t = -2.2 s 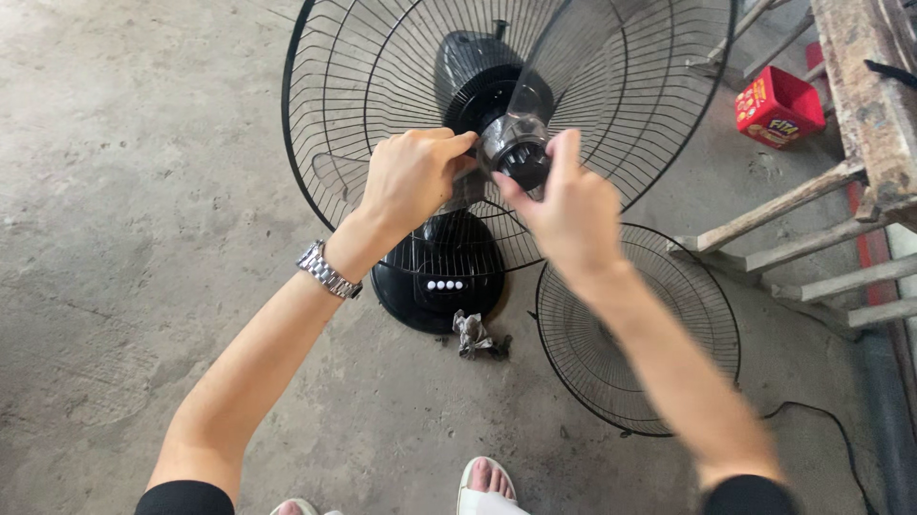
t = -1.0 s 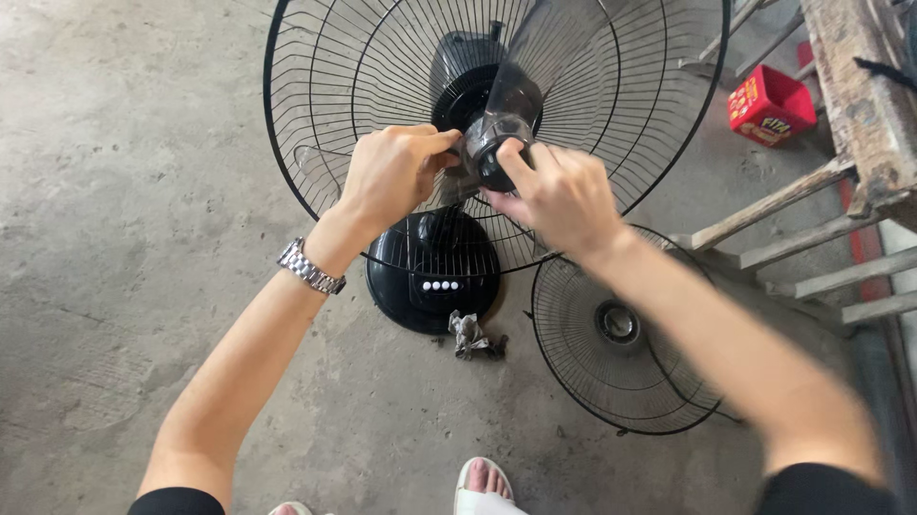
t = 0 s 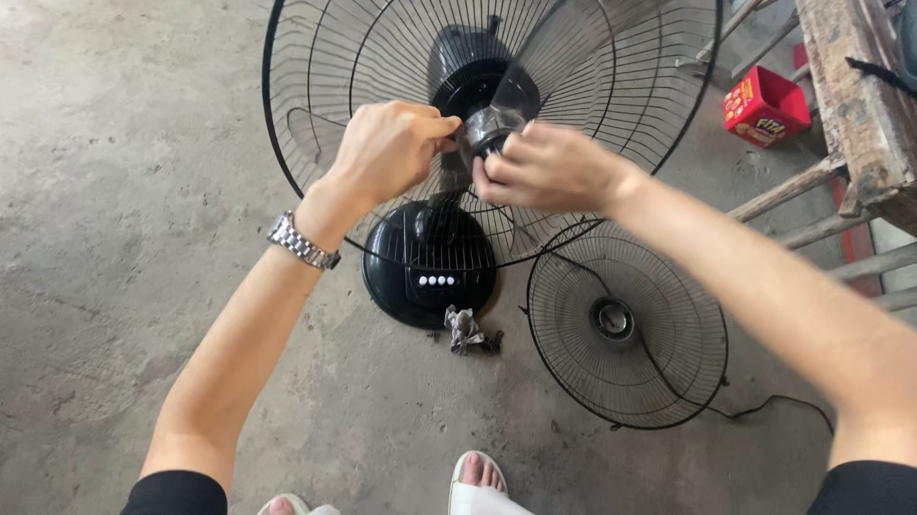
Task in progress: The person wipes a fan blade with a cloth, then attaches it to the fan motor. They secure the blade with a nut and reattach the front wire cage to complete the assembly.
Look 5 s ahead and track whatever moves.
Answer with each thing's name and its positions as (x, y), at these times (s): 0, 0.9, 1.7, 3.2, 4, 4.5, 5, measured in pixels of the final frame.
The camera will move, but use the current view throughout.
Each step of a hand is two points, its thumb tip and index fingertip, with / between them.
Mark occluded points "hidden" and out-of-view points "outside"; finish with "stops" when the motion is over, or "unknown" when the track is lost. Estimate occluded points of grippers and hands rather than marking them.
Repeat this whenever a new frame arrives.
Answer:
black blade nut: (493, 149) (505, 154) stops
dirty gray cloth: (468, 330) (468, 330) (468, 330) (468, 330) (468, 330) (468, 330) (446, 318)
left hand: (441, 140)/(455, 125) (446, 142)/(455, 126) (450, 143)/(459, 125) (454, 145)/(461, 127) (455, 153)/(459, 130) (430, 245)/(458, 227) (442, 327)/(448, 299)
right hand: (492, 176)/(476, 164) (485, 184)/(513, 139) (506, 180)/(493, 157) (520, 180)/(488, 159) (514, 172)/(493, 158) (485, 312)/(484, 294) (461, 322)/(459, 311)

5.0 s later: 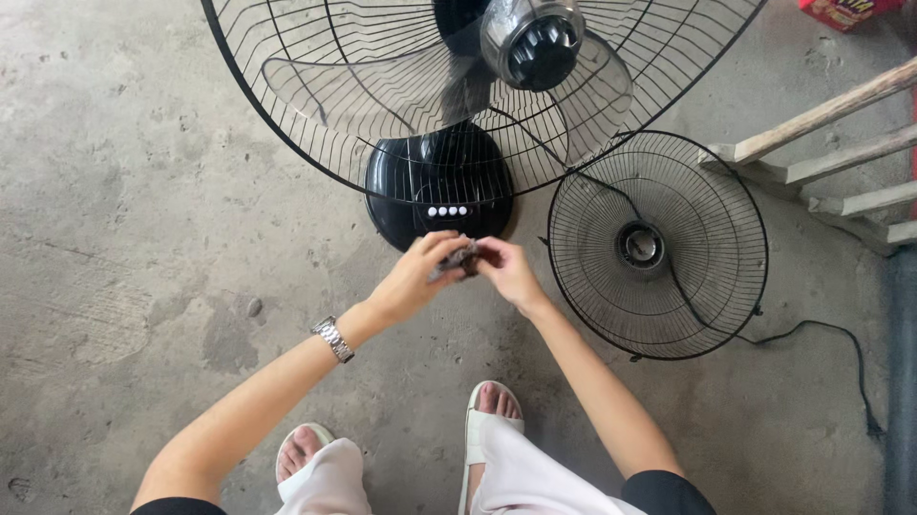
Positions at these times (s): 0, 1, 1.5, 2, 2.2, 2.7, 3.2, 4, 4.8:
dirty gray cloth: (458, 260) (436, 172) (460, 163) (495, 152) (474, 131) (436, 167) (436, 190) (427, 182) (437, 181)
black stand fan with rear cage: (464, 21) (443, 4) (441, 9) (437, 8) (441, 12) (439, 9) (439, 5) (437, 13) (439, 13)
left hand: (454, 270)/(461, 240) (380, 167)/(374, 147) (380, 169)/(373, 144) (383, 169)/(378, 145) (381, 170)/(376, 144) (381, 164)/(380, 145) (381, 167)/(381, 153) (379, 165)/(380, 148) (379, 164)/(379, 156)
right hand: (474, 260)/(472, 247) (463, 179)/(456, 165) (484, 176)/(479, 160) (509, 161)/(503, 149) (479, 149)/(484, 126) (462, 174)/(459, 162) (468, 203)/(455, 188) (445, 211)/(434, 191) (452, 216)/(440, 203)

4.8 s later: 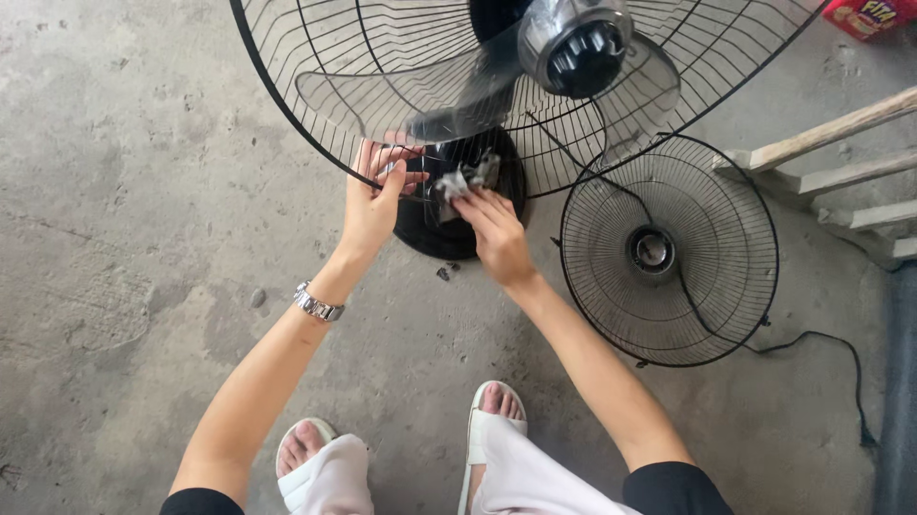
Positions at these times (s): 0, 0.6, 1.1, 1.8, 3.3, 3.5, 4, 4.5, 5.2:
dirty gray cloth: (464, 183) (486, 175) (474, 221) (501, 218) (527, 162) (512, 176) (508, 143) (479, 152) (446, 189)
black stand fan with rear cage: (497, 17) (500, 11) (501, 9) (501, 4) outside stops
left hand: (400, 160)/(400, 151) (402, 160)/(400, 147) (401, 160)/(400, 147) (399, 162)/(397, 145) (394, 158)/(396, 151) (393, 159)/(392, 139) (392, 161)/(393, 155) (388, 150)/(387, 152) (392, 156)/(387, 131)
right hand: (471, 215)/(460, 203) (521, 185)/(497, 170) (487, 203)/(473, 202) (520, 208)/(503, 192) (556, 152)/(541, 137) (541, 172)/(530, 154) (531, 115)/(518, 119) (512, 120)/(492, 122) (458, 187)/(445, 177)

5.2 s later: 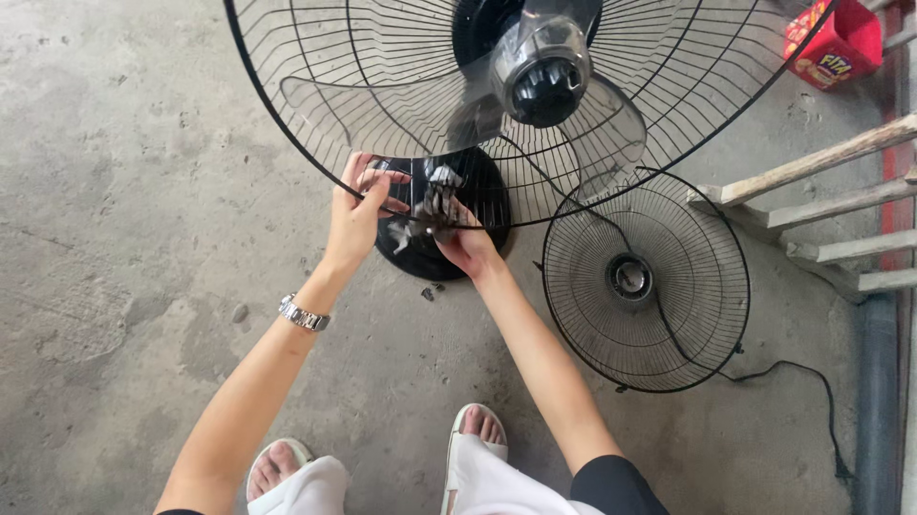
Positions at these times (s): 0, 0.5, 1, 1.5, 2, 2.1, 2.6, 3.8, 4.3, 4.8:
translucent fan blade: (539, 64) (539, 64) (539, 64) (539, 64) (539, 64) (539, 64) (539, 64) (539, 64) (539, 64) (555, 75)
dirty gray cloth: (434, 207) (432, 232) (425, 226) (445, 263) (441, 214) (443, 215) (479, 200) outside outside outside
black stand fan with rear cage: (483, 31) (480, 35) (481, 37) (490, 34) (491, 38) (488, 35) (489, 42) (500, 16) outside outside
left hand: (382, 174)/(379, 150) (380, 178)/(374, 152) (380, 176)/(376, 151) (384, 173)/(378, 147) (385, 175)/(381, 152) (385, 176)/(381, 153) (386, 176)/(386, 157) (377, 172)/(373, 146) (315, 109)/(187, 38) outside
right hand: (446, 205)/(434, 196) (448, 229)/(428, 218) (433, 207)/(425, 208) (437, 257)/(449, 242) (441, 243)/(445, 201) (455, 236)/(451, 207) (492, 209)/(492, 195) outside (824, 18)/outside outside

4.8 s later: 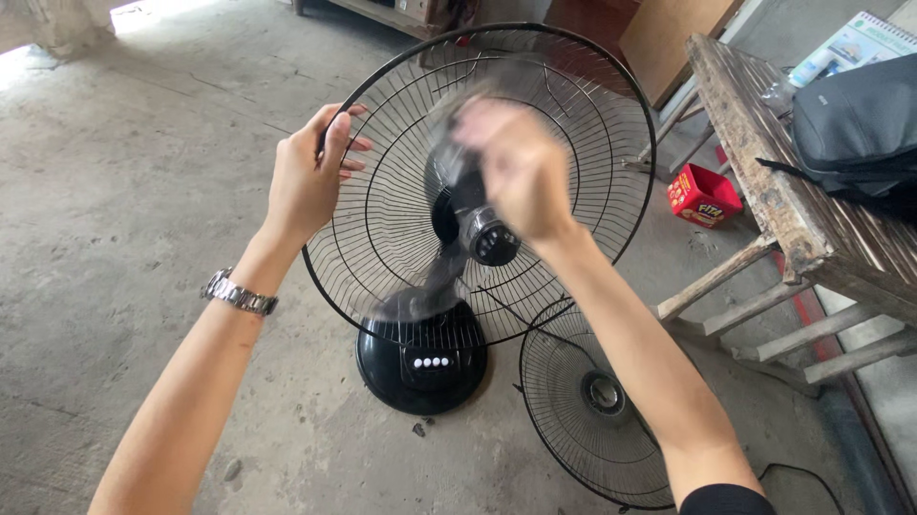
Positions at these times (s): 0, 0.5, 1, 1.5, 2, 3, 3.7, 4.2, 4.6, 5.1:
dirty gray cloth: (456, 117) (504, 74) (519, 95) (437, 90) (582, 156) (626, 184) (629, 150) (603, 253) (565, 223) (523, 219)
left hand: (345, 112)/(362, 107) (350, 116)/(367, 109) (353, 122)/(364, 116) (346, 123)/(364, 117) (338, 123)/(361, 121) (339, 126)/(363, 121) (340, 130)/(364, 120) (331, 131)/(353, 135) (321, 129)/(349, 130) (464, 214)/(434, 164)
right hand: (491, 139)/(471, 133) (506, 97)/(499, 78) (541, 87)/(539, 74) (454, 109)/(448, 103) (605, 161)/(596, 152) (619, 190)/(630, 173) (628, 167)/(632, 158) (613, 265)/(609, 243) (559, 236)/(577, 216) (525, 232)/(529, 211)

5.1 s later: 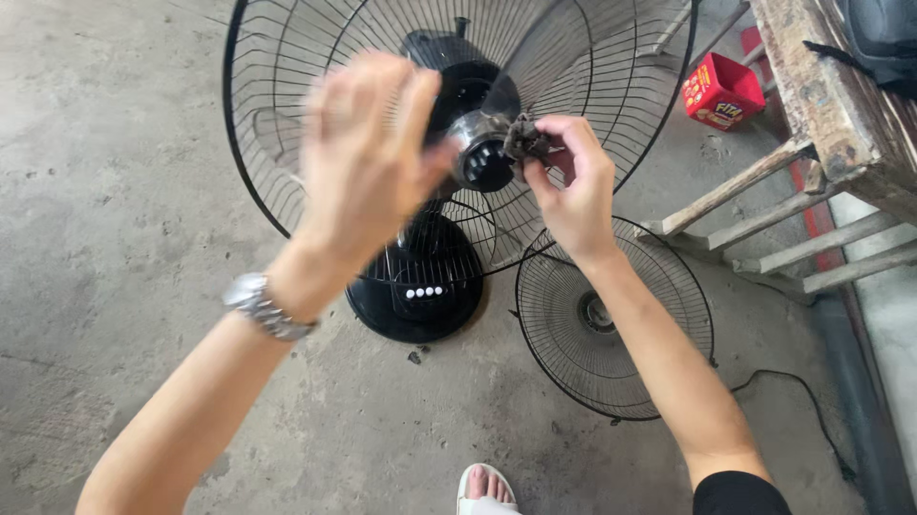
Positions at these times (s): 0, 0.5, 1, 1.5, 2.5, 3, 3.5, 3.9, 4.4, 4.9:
translucent fan blade: (480, 145) (492, 155) (490, 170) (470, 175) (490, 155) (487, 171) (494, 169) (485, 174) (498, 178) (494, 178)
dirty gray cloth: (526, 140) (516, 91) (597, 22) (593, 27) (504, 127) (494, 150) (570, 131) (504, 152) (545, 149) (498, 63)
black stand fan with rear cage: (458, 94) (463, 101) (477, 113) (484, 122) (447, 90) (461, 110) (482, 107) (484, 110) (489, 112) (476, 110)
left hand: (452, 136)/(409, 68) (525, 182)/(494, 125) (524, 198)/(494, 141) (511, 207)/(482, 162) (507, 184)/(476, 125) (519, 199)/(480, 153) (526, 211)/(480, 139) (527, 220)/(488, 156) (527, 217)/(485, 151) (527, 218)/(487, 147)
right hand: (528, 157)/(534, 131) (531, 77)/(540, 61) (580, 58)/(572, 53) (584, 64)/(583, 47) (530, 143)/(504, 125) (530, 159)/(509, 139) (596, 120)/(573, 115) (526, 151)/(503, 138) (575, 170)/(551, 140) (530, 96)/(514, 63)

